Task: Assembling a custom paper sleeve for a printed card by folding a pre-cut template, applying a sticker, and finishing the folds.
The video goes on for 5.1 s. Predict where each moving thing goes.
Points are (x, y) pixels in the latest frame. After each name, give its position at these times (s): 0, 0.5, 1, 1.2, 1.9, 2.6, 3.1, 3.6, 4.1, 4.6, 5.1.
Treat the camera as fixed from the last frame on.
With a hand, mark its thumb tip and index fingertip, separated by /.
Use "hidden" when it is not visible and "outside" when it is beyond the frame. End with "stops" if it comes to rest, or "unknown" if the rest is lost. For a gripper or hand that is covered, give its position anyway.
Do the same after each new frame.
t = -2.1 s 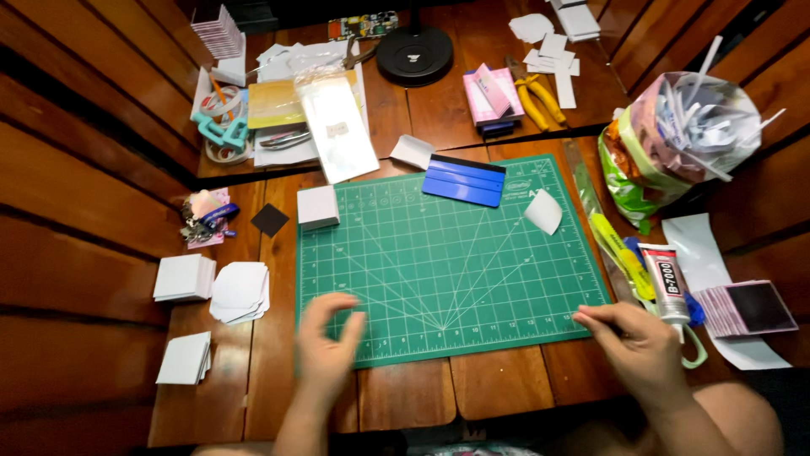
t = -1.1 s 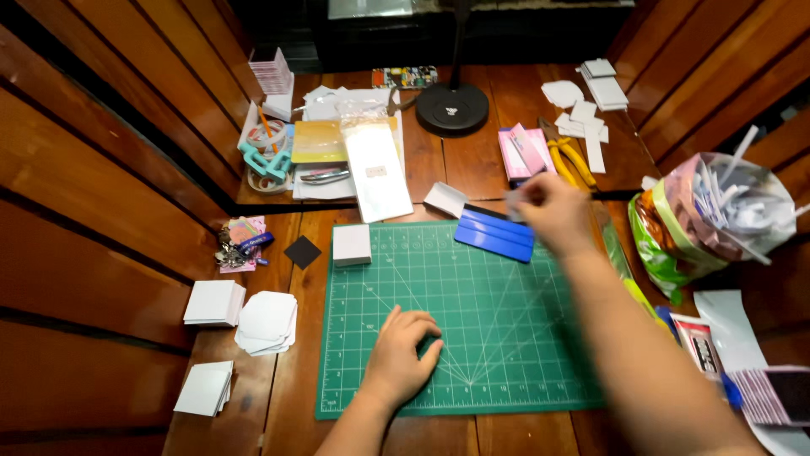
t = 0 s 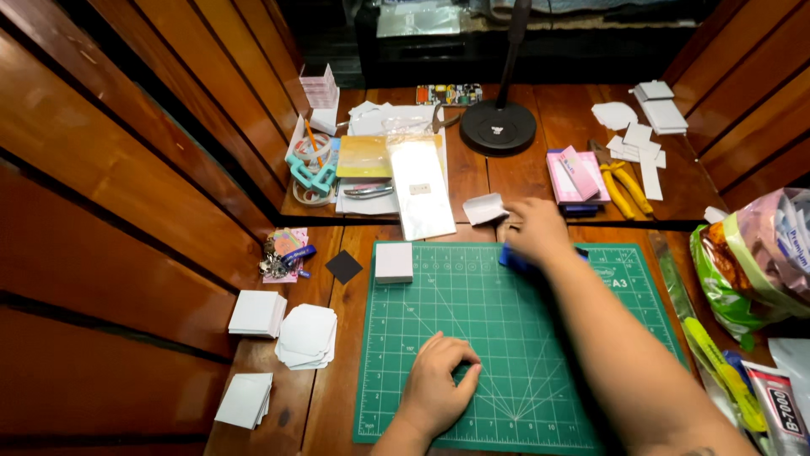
blue plastic squeegee: (521, 257) (544, 260) (637, 260) (635, 253) (637, 261) stops
pre-cut sticker template, pink print with white back: (306, 333) (306, 333) (306, 333) (306, 333) (306, 333) (306, 333) (306, 333) (321, 323) (320, 325) (316, 311) (460, 306)
left hand: (477, 366)/(476, 367) (478, 364)/(476, 365) (480, 363)/(479, 361) (480, 365)/(479, 363) (267, 320)/(247, 317) (266, 325)/(238, 313) (331, 331)/(309, 329) (336, 338)/(312, 335) (334, 328)/(305, 322) (334, 318)/(313, 317) (441, 303)/(456, 294)
right hand: (513, 233)/(506, 206) (554, 288)/(550, 240) (643, 263)/(649, 250) (644, 265)/(654, 252) (581, 369)/(582, 358) (576, 373)/(575, 364) (576, 372)/(577, 365) (576, 373)/(575, 365) (576, 373)/(576, 366) (576, 372)/(575, 365) (543, 344)/(540, 338)

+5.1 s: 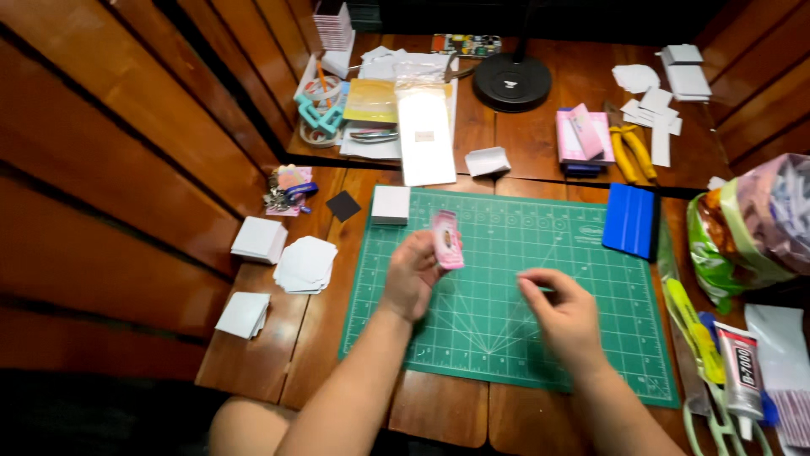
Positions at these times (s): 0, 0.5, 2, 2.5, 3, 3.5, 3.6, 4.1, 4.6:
pre-cut sticker template, pink print with white back: (447, 241) (501, 237) (521, 241) stops
left hand: (430, 238)/(447, 233) (500, 255)/(491, 246) (509, 259)/(515, 256) stops
right hand: (523, 284)/(521, 279) (513, 261)/(518, 255) stops

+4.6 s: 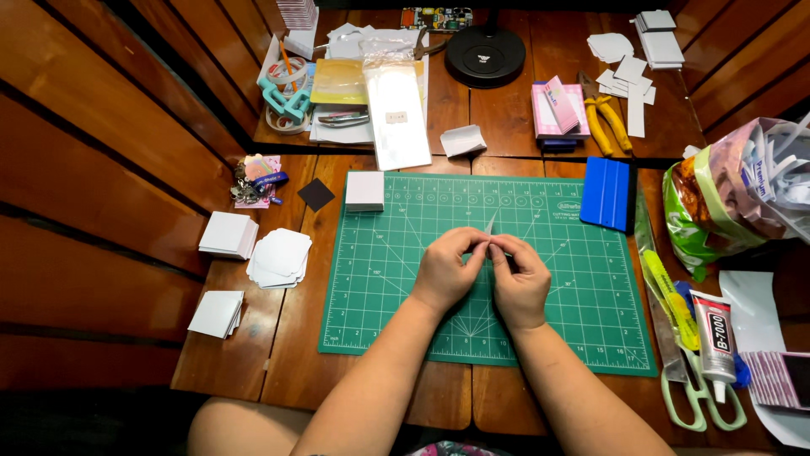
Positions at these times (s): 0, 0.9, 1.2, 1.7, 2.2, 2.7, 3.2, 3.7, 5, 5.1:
pre-cut sticker template, pink print with white back: (490, 227) (491, 227) (489, 230) (473, 236) (470, 239) (470, 240) (481, 273) (484, 262) stops
left hand: (486, 242)/(489, 241) (490, 244)/(490, 241) (486, 247)/(485, 244) (476, 237)/(474, 239) (488, 259)/(473, 250) (487, 257)/(475, 255) (487, 248)/(483, 254) (475, 244)/(478, 249) (468, 236)/(467, 247) (469, 237)/(465, 246)
right hand: (492, 244)/(491, 240) (501, 245)/(501, 240) (502, 245)/(502, 244) (493, 246)/(495, 236) (489, 244)/(493, 235) (491, 247)/(494, 239) (489, 242)/(482, 232) (486, 227)/(482, 218) (493, 275)/(495, 258) (493, 276)/(492, 259)

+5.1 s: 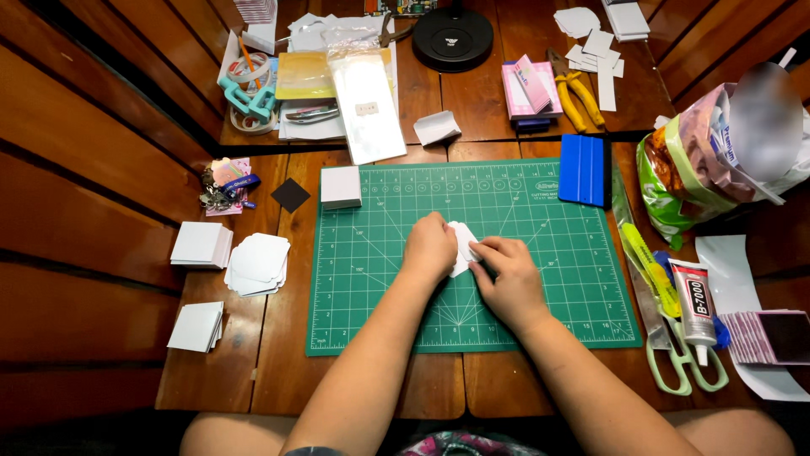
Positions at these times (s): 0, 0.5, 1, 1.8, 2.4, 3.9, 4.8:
left hand: (446, 227)/(443, 236) (449, 235)/(443, 235) (453, 261)/(462, 241) (455, 267)/(465, 256) (454, 270)/(467, 246) (460, 283)/(458, 242) (462, 259)/(432, 219)
right hand: (473, 264)/(471, 247) (471, 263)/(465, 252) (470, 265)/(465, 254) (484, 273)/(475, 265) (483, 273)/(471, 262) (482, 274)/(472, 265) (488, 271)/(491, 264)

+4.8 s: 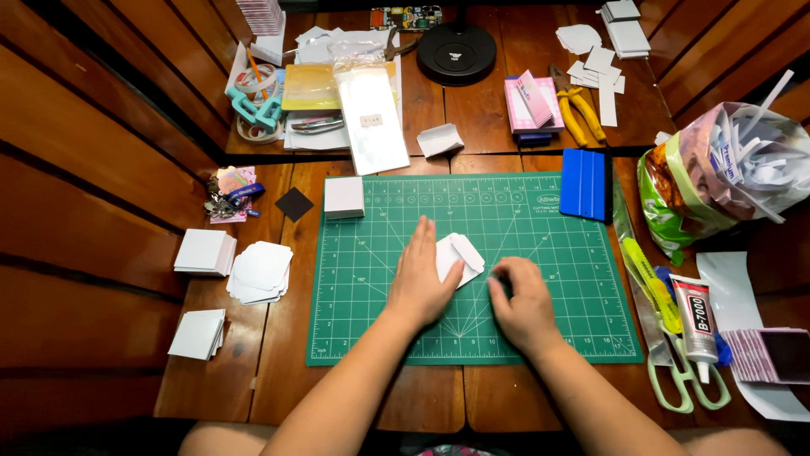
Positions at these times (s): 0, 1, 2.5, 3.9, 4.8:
pre-cut sticker template, pink print with white back: (458, 258) (456, 261) (444, 245) (445, 264) (444, 235)
white square card: (344, 194) (344, 194) (344, 194) (331, 186) (426, 157)
left hand: (465, 268)/(435, 228) (461, 239)/(463, 241) (439, 246)/(421, 210) (442, 253)/(442, 247) (430, 239)/(430, 222)
right hand: (490, 281)/(493, 273) (471, 247)/(469, 246) (474, 188)/(475, 184) (335, 210)/(326, 176) (419, 188)/(425, 141)

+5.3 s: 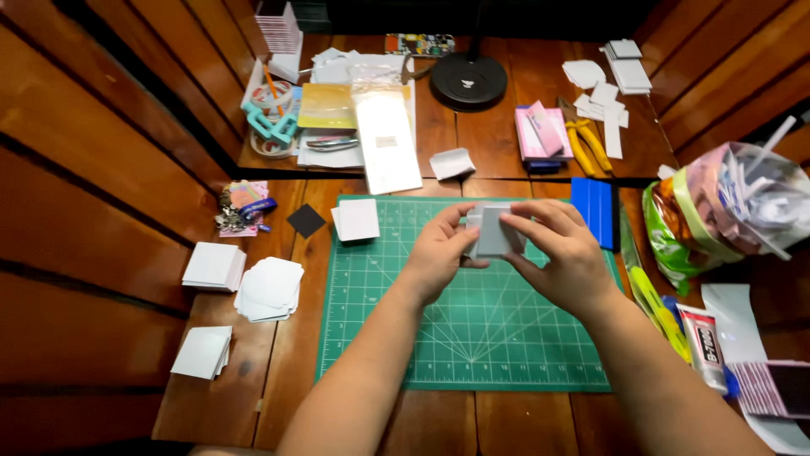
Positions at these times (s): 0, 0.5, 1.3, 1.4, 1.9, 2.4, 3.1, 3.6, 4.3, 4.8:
pre-cut sticker template, pink print with white back: (487, 228) (503, 211) (555, 164) (555, 163) (551, 161) (551, 162) (551, 169) (549, 171) stops
white square card: (501, 232) (513, 218) (556, 178) (556, 178) (551, 177) (550, 178) (549, 183) stops
left hand: (476, 228)/(480, 206) (483, 217)/(498, 192) (520, 174)/(540, 158) (523, 173)/(542, 155) (531, 173)/(538, 151) (521, 173)/(530, 148) (523, 175)/(530, 157) (522, 179)/(528, 159) stops
right hand: (507, 249)/(506, 219) (517, 233)/(518, 207) (567, 190)/(570, 168) (568, 189)/(570, 168) (562, 189)/(564, 168) (571, 204)/(604, 157) (586, 169)/(597, 151) (584, 169)/(594, 155) stops

